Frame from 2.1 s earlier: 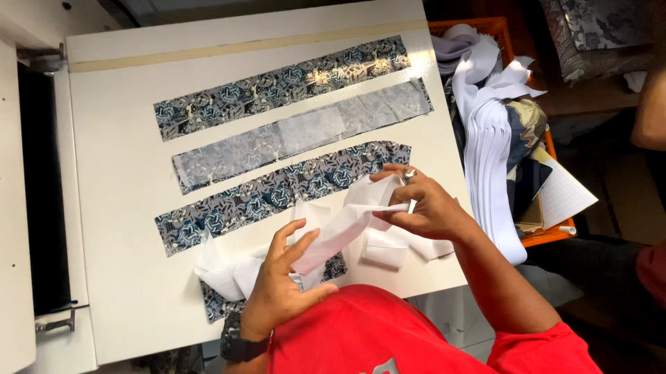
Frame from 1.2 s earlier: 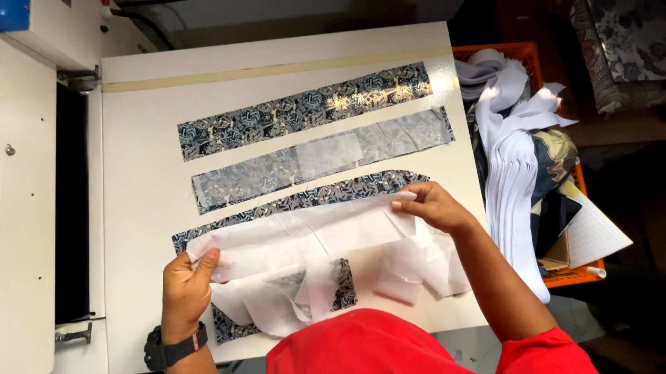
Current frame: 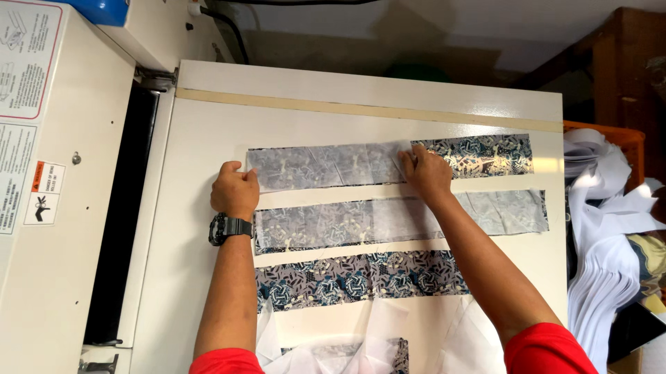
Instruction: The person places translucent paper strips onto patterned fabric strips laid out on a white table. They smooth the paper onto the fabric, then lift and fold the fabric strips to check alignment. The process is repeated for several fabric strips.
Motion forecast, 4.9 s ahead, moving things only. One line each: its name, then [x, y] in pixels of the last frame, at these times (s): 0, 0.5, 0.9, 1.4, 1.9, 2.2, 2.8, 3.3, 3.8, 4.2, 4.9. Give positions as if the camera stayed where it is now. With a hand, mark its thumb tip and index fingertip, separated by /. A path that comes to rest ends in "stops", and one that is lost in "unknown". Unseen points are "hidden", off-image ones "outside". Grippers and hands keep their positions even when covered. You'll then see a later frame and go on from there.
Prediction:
long translucent white strip: [329, 166] [330, 172] [324, 169] [354, 182] [359, 191] [344, 190] [314, 189] [339, 227] [308, 181] [331, 346] [282, 310]
blue-grey patterned fabric strip: [393, 161] [393, 161] [393, 161] [396, 169] [403, 183] [392, 182] [365, 176] [371, 199] [371, 199] [371, 199] [367, 184]
left hand: [253, 172]/[239, 167] [249, 177]/[238, 168] [295, 180]/[262, 155] [258, 269]/[214, 247] [286, 191]/[272, 177] [266, 193]/[247, 184] [222, 194]/[219, 200] [336, 240]/[334, 216] [209, 192]/[206, 189] [236, 360]/[232, 353] [241, 201]/[233, 204]
right hand: [402, 153]/[413, 160] [413, 154]/[428, 147] [363, 184]/[386, 150] [406, 209]/[418, 188] [425, 206]/[426, 187] [423, 205]/[432, 185] [395, 193]/[408, 183] [383, 254]/[375, 222] [434, 179]/[432, 148] [436, 336]/[416, 298] [503, 174]/[511, 168]

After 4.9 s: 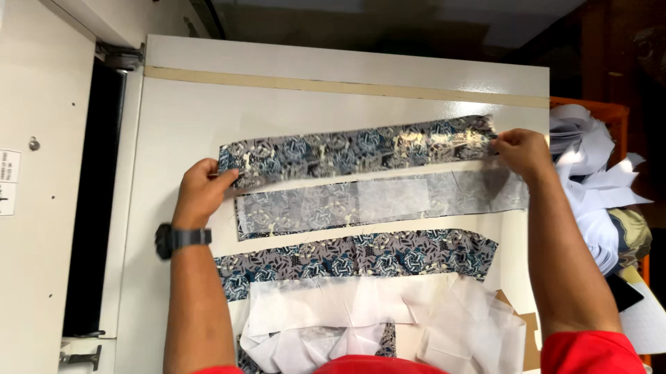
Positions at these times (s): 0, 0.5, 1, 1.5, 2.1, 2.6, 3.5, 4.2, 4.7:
long translucent white strip: [338, 302] [338, 302] [338, 302] [338, 302] [338, 302] [333, 306] [316, 149] stops
blue-grey patterned fabric strip: [360, 152] [415, 283] [417, 356] [364, 180] [364, 146] stops
left hand: [235, 173]/[227, 177] outside/[156, 359] outside [207, 225]/[191, 198] [242, 194]/[222, 188] [254, 311]/[245, 314] [233, 156]/[226, 158] [224, 157]/[216, 157] [228, 155]/[224, 151]
right hand: [499, 144]/[507, 138] [567, 233]/[571, 231] unknown

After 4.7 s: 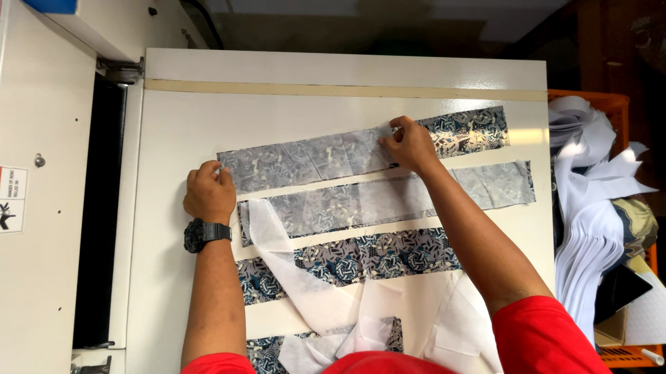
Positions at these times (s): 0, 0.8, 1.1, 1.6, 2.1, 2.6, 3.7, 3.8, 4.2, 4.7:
long translucent white strip: [308, 160] [307, 162] [307, 164] [301, 174] stops
creased translucent white strip: [375, 317] [375, 317] [375, 317] [369, 334] [357, 334] [387, 348] [347, 352] stops
short translucent white strip: hidden hidden hidden [320, 365] [320, 365] [320, 365] [320, 365] [338, 358] [370, 350] [345, 346]
short creased translucent white strip: hidden hidden hidden hidden hidden hidden [364, 370] [365, 363] [394, 350] [420, 329]
left hand: [225, 172]/[220, 168] [259, 173]/[240, 151] [262, 178]/[235, 158] [253, 244]/[247, 246] outside/[369, 341] outside outside/[328, 373] outside/[335, 371] outside [358, 373]/[363, 354]
right hand: [381, 140]/[394, 127] [354, 162]/[358, 140] [357, 169]/[369, 137] [375, 330]/[372, 310] [387, 360]/[385, 355] [492, 334]/[489, 326] outside/[377, 368] outside/[377, 360] [420, 366]/[416, 353] [454, 367]/[447, 312]

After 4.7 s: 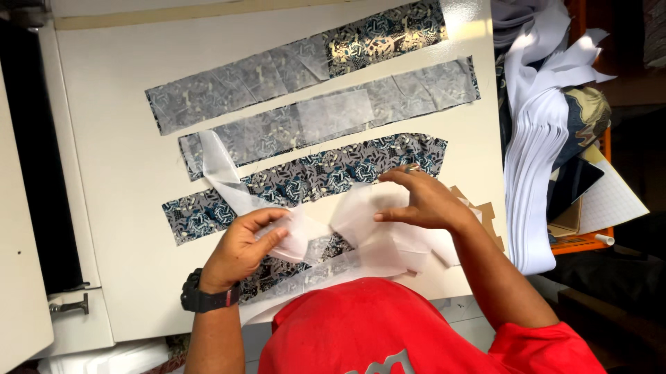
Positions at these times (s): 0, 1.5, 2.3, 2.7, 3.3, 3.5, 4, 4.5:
short translucent white strip: [295, 234] [349, 28] [366, 41] stops
short creased translucent white strip: [362, 211] [338, 184] [323, 193] [329, 194] [352, 236] [339, 238] [356, 234] [407, 243]
left hand: [286, 230]/[293, 219] [327, 32]/[316, 15] [325, 144]/[316, 133] [332, 201]/[330, 181] [347, 232]/[358, 233] [329, 245]/[338, 245] [329, 250]/[336, 252] [428, 262]/[429, 205]
right hand: [379, 224]/[376, 182] [371, 18]/[383, 9] [340, 188]/[329, 172] [342, 201]/[337, 183] [380, 241]/[352, 216] [368, 243]/[362, 237] [411, 214]/[406, 208] [424, 228]/[427, 222]

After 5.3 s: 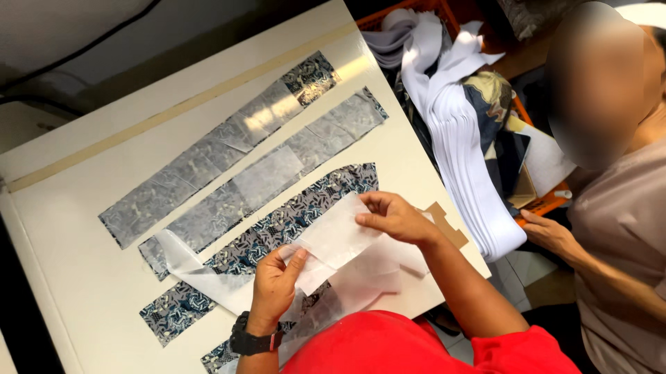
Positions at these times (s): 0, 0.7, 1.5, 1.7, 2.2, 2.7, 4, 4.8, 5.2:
long translucent white strip: [175, 182] [175, 182] [194, 192] [201, 191] [189, 194] [176, 194] stops
short creased translucent white strip: [333, 237] [325, 200] [360, 209] [364, 211] [358, 214] [312, 137] [300, 93] [300, 91] [305, 90]
left hand: [303, 254]/[311, 252] [303, 242]/[291, 217] [119, 243]/[120, 248] [122, 237]/[121, 246] [116, 228]/[108, 236] [287, 144]/[284, 147] [270, 99]/[264, 95] [296, 109]/[277, 86] [293, 117]/[273, 93]
right hand: [360, 215]/[355, 213] [366, 190]/[350, 179] [374, 198]/[380, 179] [377, 200]/[380, 184] [375, 204]/[375, 192] [327, 105]/[328, 103] [329, 70]/[322, 62] [312, 77]/[315, 55] [326, 75]/[339, 50]

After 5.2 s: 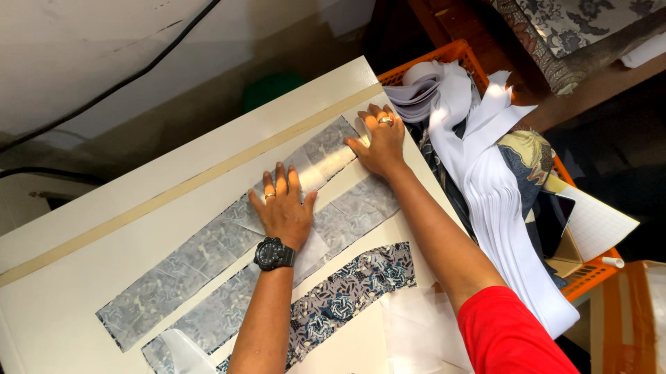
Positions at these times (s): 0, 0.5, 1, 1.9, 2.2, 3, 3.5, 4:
long translucent white strip: [187, 274] [187, 274] [215, 258] [213, 258] [211, 260] [219, 253] [220, 255] [213, 258]
left hand: [314, 192]/[290, 167] [252, 220]/[233, 211] [122, 341]/[122, 351] [126, 332]/[128, 342] [126, 332]/[127, 343] [134, 328]/[120, 335] [133, 328]/[125, 334] [126, 330]/[116, 335]
right hand: [347, 142]/[360, 114] [355, 142]/[361, 124] [357, 150]/[367, 139] [356, 159]/[369, 137] [358, 156]/[371, 133] [318, 220]/[317, 192] stops

